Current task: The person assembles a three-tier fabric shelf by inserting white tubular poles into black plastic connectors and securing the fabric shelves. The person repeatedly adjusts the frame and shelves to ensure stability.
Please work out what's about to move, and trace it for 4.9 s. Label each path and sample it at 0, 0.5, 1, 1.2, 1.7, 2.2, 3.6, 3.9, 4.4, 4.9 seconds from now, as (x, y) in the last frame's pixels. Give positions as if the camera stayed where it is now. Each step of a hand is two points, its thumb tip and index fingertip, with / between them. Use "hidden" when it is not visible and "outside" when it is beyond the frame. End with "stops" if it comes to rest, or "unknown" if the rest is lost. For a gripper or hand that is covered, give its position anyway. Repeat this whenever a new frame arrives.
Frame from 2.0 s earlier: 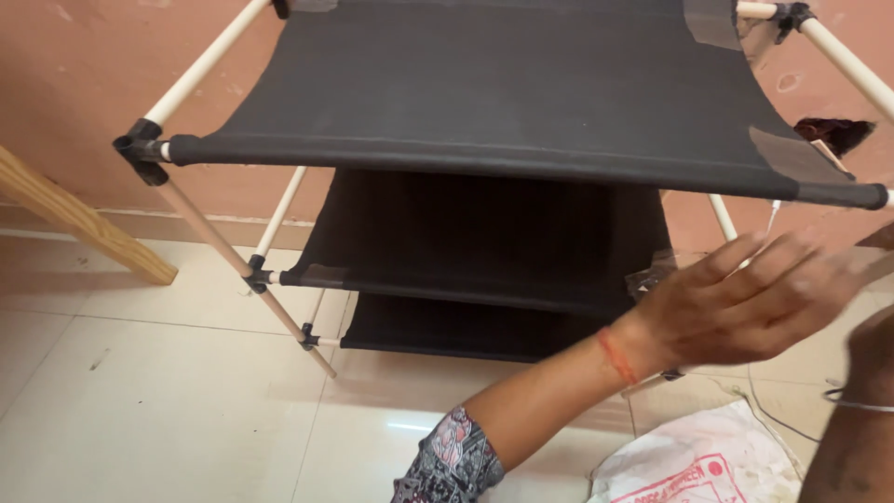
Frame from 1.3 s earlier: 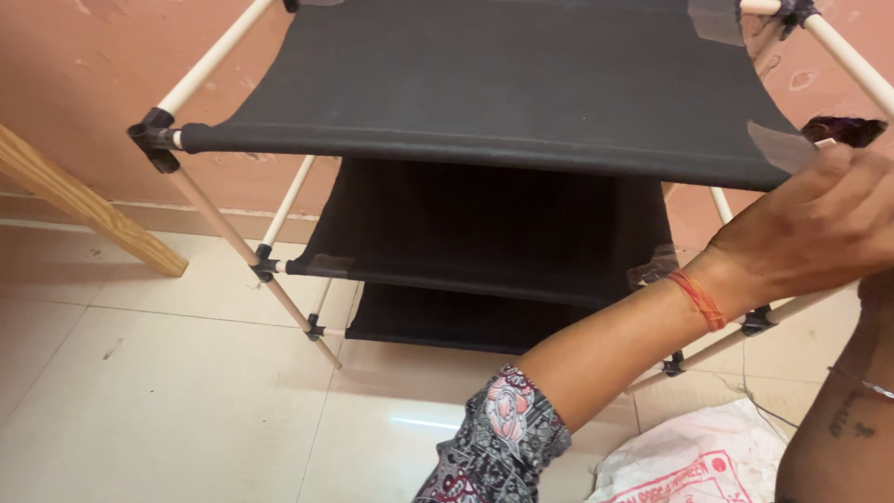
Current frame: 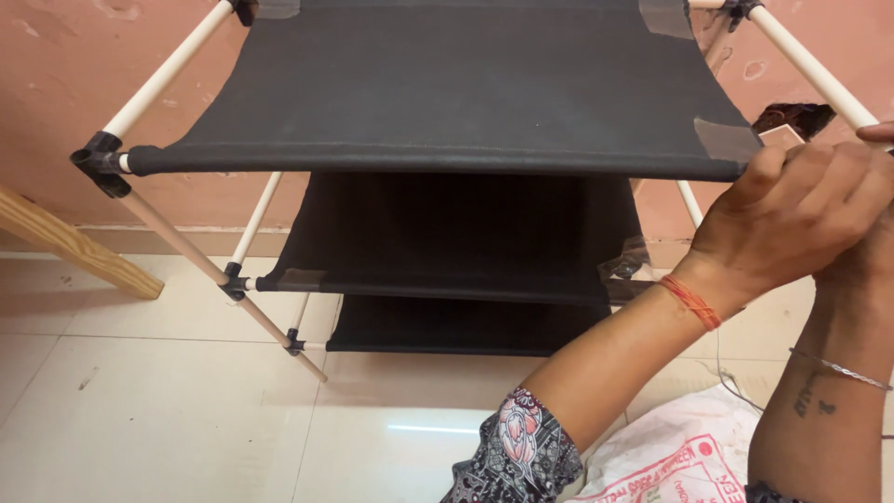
three-tier black fabric shelf with white poles: (468, 198) (472, 198) (471, 195) (470, 198) (469, 196) (472, 194) (469, 197) (464, 193) (449, 184) (450, 191)
left hand: (852, 169)/(849, 171) (865, 173)/(848, 181) (860, 172)/(843, 174) (861, 174)/(850, 169) (849, 178)/(861, 169) (870, 163)/(855, 165) (796, 210)/(840, 150) (482, 165)/(476, 117) (77, 142)/(85, 106) (134, 149)/(123, 151)
right hand: (876, 164)/(857, 154) (880, 166)/(854, 160) (862, 163)/(856, 154) (876, 162)/(853, 157) (884, 159)/(860, 156) outside/(870, 155) (885, 146)/(857, 148) (880, 141)/(860, 135) (853, 146)/(831, 145) (840, 148)/(821, 148)

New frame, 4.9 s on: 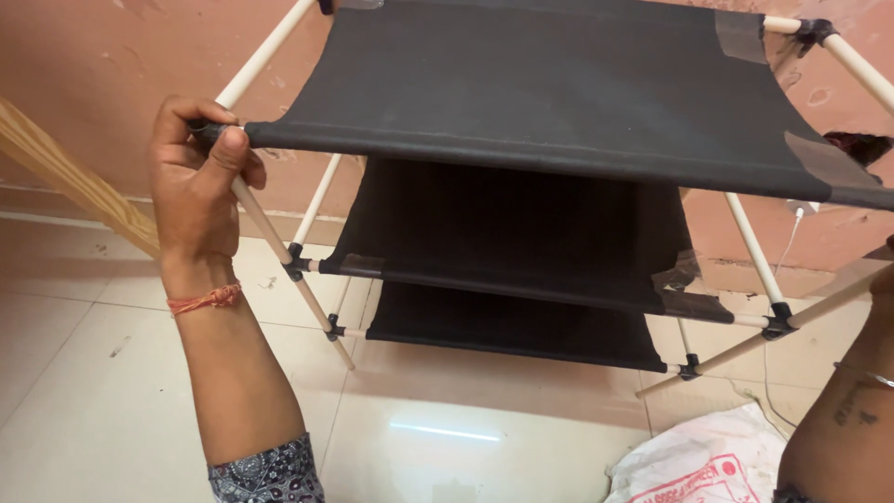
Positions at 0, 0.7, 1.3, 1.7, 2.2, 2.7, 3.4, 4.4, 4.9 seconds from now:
left hand: (239, 125)/(225, 126) (236, 109)/(223, 119) (234, 110)/(224, 109) (248, 133)/(241, 103) (311, 132)/(305, 95) (378, 113)/(327, 93) (399, 124)/(308, 135) (379, 112)/(310, 141) (388, 125)/(313, 143)
right hand: outside/(890, 181) outside/(879, 187) outside/(884, 189) outside/(889, 197) outside/(890, 198) outside/(884, 196) outside/(886, 200) (889, 195)/(884, 200) (884, 195)/(881, 202)

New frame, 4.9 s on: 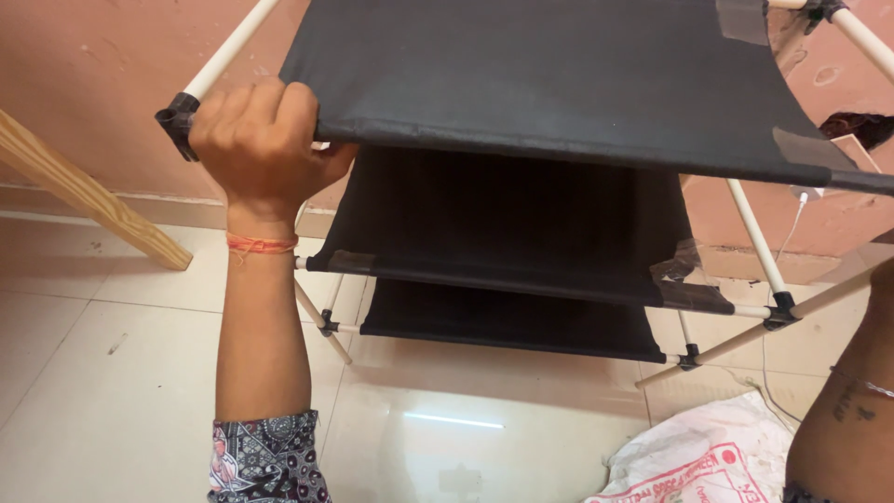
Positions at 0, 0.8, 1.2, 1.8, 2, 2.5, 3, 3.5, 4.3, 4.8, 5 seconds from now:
left hand: (370, 114)/(292, 135) (244, 105)/(169, 77) (219, 97)/(198, 81) (207, 101)/(206, 88) (207, 102)/(205, 89) (199, 88)/(216, 122) (192, 101)/(218, 124) (248, 166)/(242, 182) (281, 224)/(265, 212) (318, 230)/(317, 238) (314, 225)/(313, 236)
right hand: (884, 178)/(881, 185) (887, 180)/(885, 188) (886, 181)/(884, 190) (883, 186)/(885, 196) (882, 186)/(884, 196) (875, 194)/(878, 206) (877, 197)/(881, 210) (871, 233)/(862, 250) (760, 278)/(763, 265) (755, 277)/(753, 259) (761, 279)/(756, 260)

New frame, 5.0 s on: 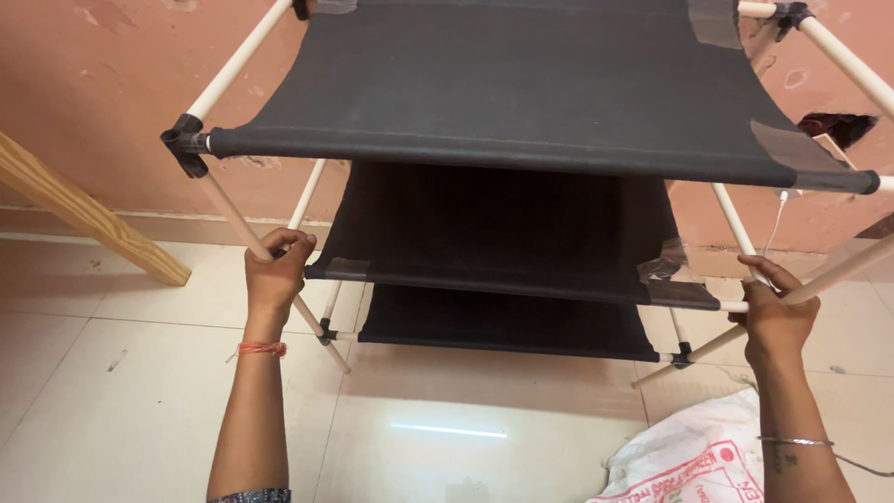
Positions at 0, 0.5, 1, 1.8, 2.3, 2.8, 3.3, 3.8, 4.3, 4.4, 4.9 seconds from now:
left hand: (312, 235)/(312, 245) (304, 234)/(306, 239) (302, 234)/(306, 241) (286, 241)/(292, 250) (284, 249)/(294, 278) (282, 249)/(293, 279) (282, 249)/(292, 279) (283, 261)/(297, 262) (341, 326)/(340, 314) (343, 326)/(342, 315) (331, 336)/(301, 313)
right hand: (748, 278)/(743, 260) (752, 277)/(745, 267) (752, 277)/(744, 268) (764, 280)/(740, 302) (772, 285)/(749, 302) (774, 286)/(749, 304) (775, 286)/(750, 307) (758, 306)/(728, 312) (664, 346)/(662, 336) (660, 345)/(658, 341) (664, 334)/(659, 340)

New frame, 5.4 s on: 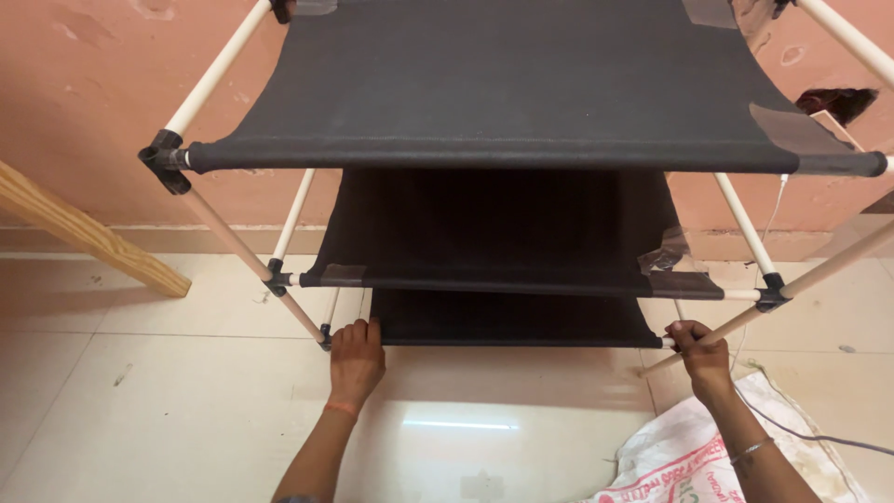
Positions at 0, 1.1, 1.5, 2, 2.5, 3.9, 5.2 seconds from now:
left hand: (370, 345)/(373, 322) (451, 331)/(455, 314) (635, 348)/(646, 338) (663, 355)/(660, 347) (656, 352)/(669, 348) (656, 352)/(667, 347) (613, 346)/(615, 341)

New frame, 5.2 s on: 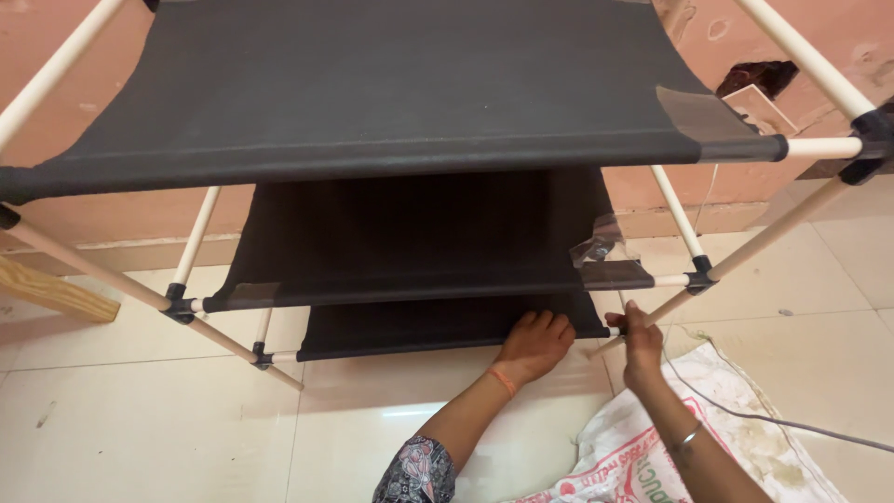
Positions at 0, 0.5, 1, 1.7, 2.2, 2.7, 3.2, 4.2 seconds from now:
left hand: (560, 342)/(562, 337) (565, 344)/(570, 344) (567, 339)/(570, 329) (315, 384)/(309, 388) (288, 360)/(267, 334) (318, 350)/(267, 341) (319, 347)/(266, 346) (305, 363)/(271, 344)
right hand: (631, 305)/(624, 305) (629, 301)/(615, 293) (621, 314)/(630, 296) (620, 311)/(636, 306) (606, 333)/(618, 314) stops

